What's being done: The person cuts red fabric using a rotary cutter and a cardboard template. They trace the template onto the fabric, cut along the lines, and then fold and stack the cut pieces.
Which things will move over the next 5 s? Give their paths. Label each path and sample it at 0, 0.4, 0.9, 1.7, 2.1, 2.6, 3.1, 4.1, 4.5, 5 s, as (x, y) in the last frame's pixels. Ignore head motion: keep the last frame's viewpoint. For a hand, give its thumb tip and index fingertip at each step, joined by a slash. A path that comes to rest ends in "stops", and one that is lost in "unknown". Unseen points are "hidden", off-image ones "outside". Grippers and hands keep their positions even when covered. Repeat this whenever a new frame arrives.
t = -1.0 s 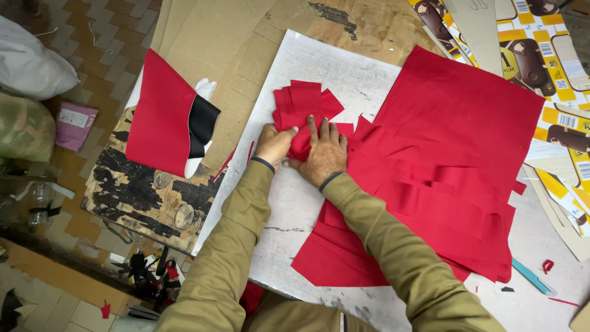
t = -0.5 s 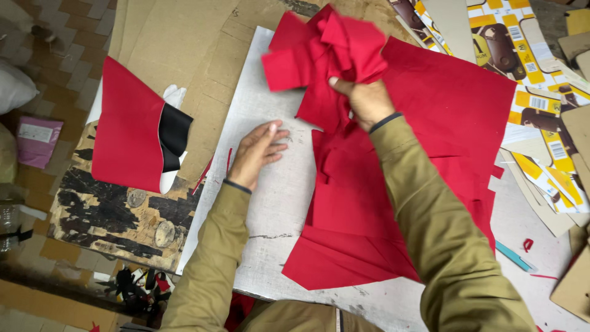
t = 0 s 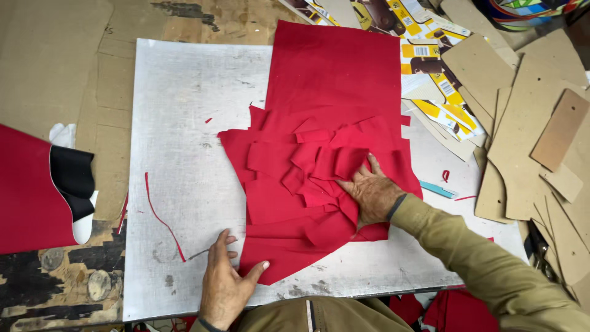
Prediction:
bunch of cut red fabric pieces: (330, 171) (325, 165) (324, 161) (334, 129) (330, 123) hidden hidden hidden hidden hidden
large red fabric sheet: (327, 129) (330, 132) (331, 126) (330, 108) (329, 112) (324, 145) (322, 115) (364, 173) (413, 206) (287, 189)
narrow red fabric strip: (406, 121) (406, 121) (406, 121) (406, 121) (406, 121) (406, 121) (406, 121) (406, 121) (354, 128) (277, 189)
left hand: (264, 261)/(224, 226) (263, 254)/(245, 235) (268, 221)/(256, 213) (315, 183)/(310, 142) (309, 172)/(306, 139) (319, 197)/(313, 165) (318, 128)/(319, 107) (341, 154)/(341, 139) (346, 144)/(347, 144) (269, 184)/(256, 182)
right hand: (346, 232)/(321, 166) (309, 240)/(305, 157) (340, 227)/(341, 204) (325, 153)/(335, 152) (325, 172)/(339, 141) (325, 171)/(339, 164) (319, 123)/(329, 107) (356, 204)/(356, 190) (421, 222)/(395, 198) (284, 199)/(295, 185)

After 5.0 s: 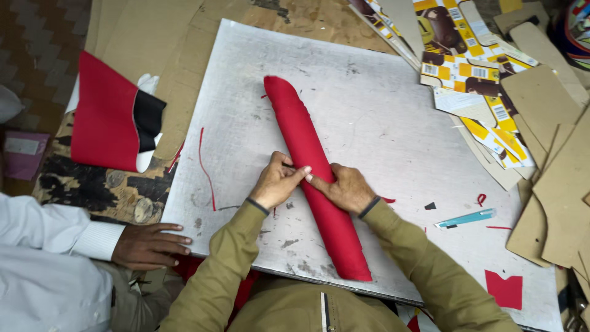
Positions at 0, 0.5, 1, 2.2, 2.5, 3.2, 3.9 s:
large red fabric sheet: (318, 177) (327, 175) (327, 172) (327, 190) stops
narrow red fabric strip: (309, 175) (322, 170) (337, 176) (316, 179) (320, 183) stops
left hand: (303, 166)/(292, 163) (332, 175)/(331, 166) (321, 165)/(332, 160) (310, 176)/(313, 176) (306, 179)/(305, 173) (317, 180)/(308, 142) (325, 192)/(313, 161)
right hand: (313, 182)/(327, 174) (326, 171)/(329, 164) (342, 178)/(340, 169) (325, 190)/(322, 188) (338, 187)/(335, 190) (327, 186)/(322, 180) (329, 187)/(325, 188)

